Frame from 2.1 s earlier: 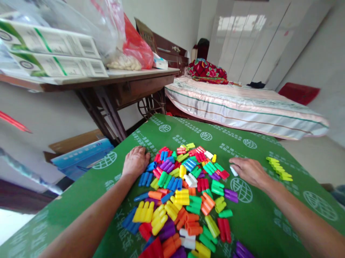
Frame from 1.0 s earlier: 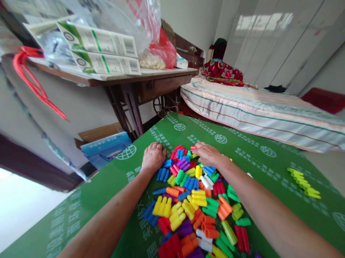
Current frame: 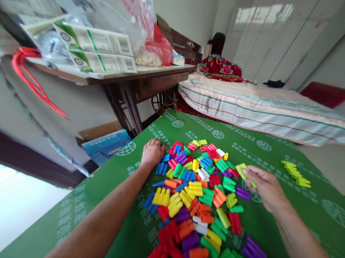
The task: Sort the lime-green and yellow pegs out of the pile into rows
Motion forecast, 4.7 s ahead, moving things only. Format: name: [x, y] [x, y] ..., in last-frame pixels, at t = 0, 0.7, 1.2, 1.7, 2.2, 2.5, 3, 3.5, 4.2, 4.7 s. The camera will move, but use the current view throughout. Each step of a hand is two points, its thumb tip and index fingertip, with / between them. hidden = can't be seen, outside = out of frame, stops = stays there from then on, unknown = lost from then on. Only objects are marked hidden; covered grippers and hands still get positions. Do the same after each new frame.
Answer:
lime-green double peg: [241, 170] [246, 180] [257, 178] [249, 162] [267, 173] [268, 179] [266, 178] [273, 179] [277, 181] [283, 181]
lime-green double peg: [251, 183] [258, 197] [271, 198] [275, 199] [277, 188] [282, 190] [282, 192] [283, 190] [284, 187] [289, 186]
left hand: [163, 146]/[161, 143] [188, 151]/[187, 153] [270, 181]/[262, 180] [255, 163]/[249, 165] [266, 177]/[262, 169] [270, 180]/[266, 171] [263, 182]/[262, 177] [269, 182]/[266, 179] [281, 191]/[269, 181] [280, 187]/[275, 181]
right hand: [240, 170]/[242, 177] [253, 181]/[245, 183] [266, 184]/[254, 187] [270, 185]/[254, 179] [272, 185]/[270, 183] [280, 192]/[276, 183] [290, 200]/[277, 188] [285, 195]/[277, 188] [293, 192]/[287, 186] [295, 190]/[290, 186]

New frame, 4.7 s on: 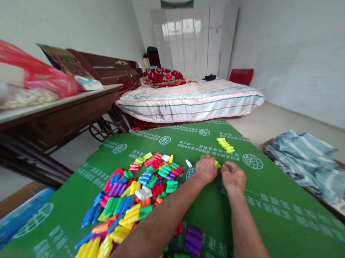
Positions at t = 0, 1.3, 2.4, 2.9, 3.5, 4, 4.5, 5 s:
lime-green double peg: [217, 163] [221, 150] stops
lime-green double peg: [219, 166] [225, 152] stops
lime-green double peg: hidden hidden hidden hidden [148, 174] [205, 153] [207, 152] [212, 146]
left hand: [216, 170]/[214, 165] [220, 154]/[218, 150] [128, 195]/[131, 195] [128, 201]/[129, 202] [149, 177]/[150, 179] [203, 153]/[205, 155] [207, 158]/[204, 155] [209, 150]/[209, 148]
right hand: [225, 166]/[224, 164] [220, 167]/[219, 166] [218, 171]/[219, 171] [219, 172]/[219, 172] [217, 170]/[217, 169] [216, 169]/[214, 168] stops

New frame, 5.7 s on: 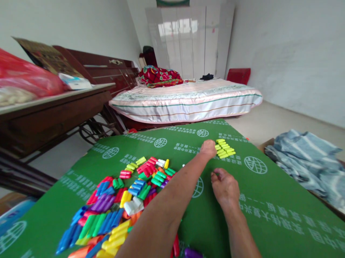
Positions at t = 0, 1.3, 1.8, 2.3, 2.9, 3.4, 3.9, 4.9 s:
lime-green double peg: [132, 166] [132, 166] [134, 170] [133, 170] [132, 174] [131, 177] [157, 156] [212, 143]
left hand: [213, 151]/[214, 149] [125, 174]/[129, 172] [135, 170]/[130, 168] [129, 176]/[134, 167] [124, 179]/[134, 170] [125, 184]/[133, 172] [154, 163]/[159, 151] [207, 146]/[209, 143]

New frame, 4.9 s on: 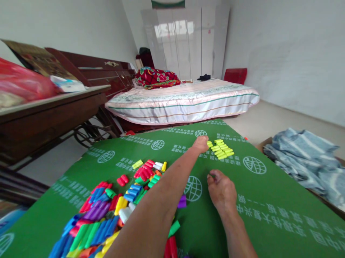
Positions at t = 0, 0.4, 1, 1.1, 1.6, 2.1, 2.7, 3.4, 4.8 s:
lime-green multi-peg block: hidden hidden hidden hidden hidden hidden hidden outside [110, 240]
left hand: [205, 148]/[208, 144] [208, 147]/[209, 145] [209, 147]/[213, 145] [209, 148]/[213, 145] [210, 148]/[213, 145] [198, 151]/[202, 147] [112, 189]/[121, 179] [68, 250]/[75, 251] outside/[104, 245]
right hand: [212, 177]/[209, 174] [211, 177]/[209, 174] [211, 177]/[209, 174] [210, 177]/[209, 175] [210, 176]/[208, 174] [211, 177]/[209, 175] [210, 178]/[209, 177] [211, 181]/[212, 179] [204, 181]/[206, 179]

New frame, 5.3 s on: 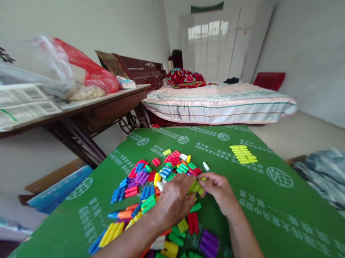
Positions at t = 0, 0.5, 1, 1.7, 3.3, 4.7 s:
lime-green multi-peg block: [196, 186] [199, 179] [197, 178] [191, 174] [243, 147] [243, 148]
left hand: [191, 194]/[197, 185] [199, 189]/[200, 185] [195, 189]/[195, 183] [173, 193]/[179, 182] [108, 175]/[103, 175] [111, 175]/[106, 177]
right hand: [200, 183]/[197, 182] [202, 183]/[199, 174] [194, 194]/[190, 183] [185, 182]/[187, 178] [244, 145]/[242, 145] [167, 154]/[164, 155]

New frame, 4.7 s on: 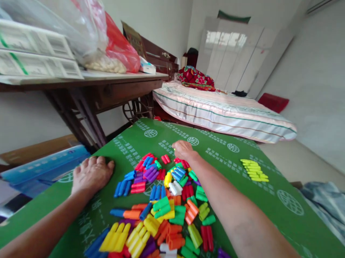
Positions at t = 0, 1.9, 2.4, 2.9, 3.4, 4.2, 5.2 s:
right hand: [178, 152]/[174, 152] [268, 174]/[261, 167] unknown

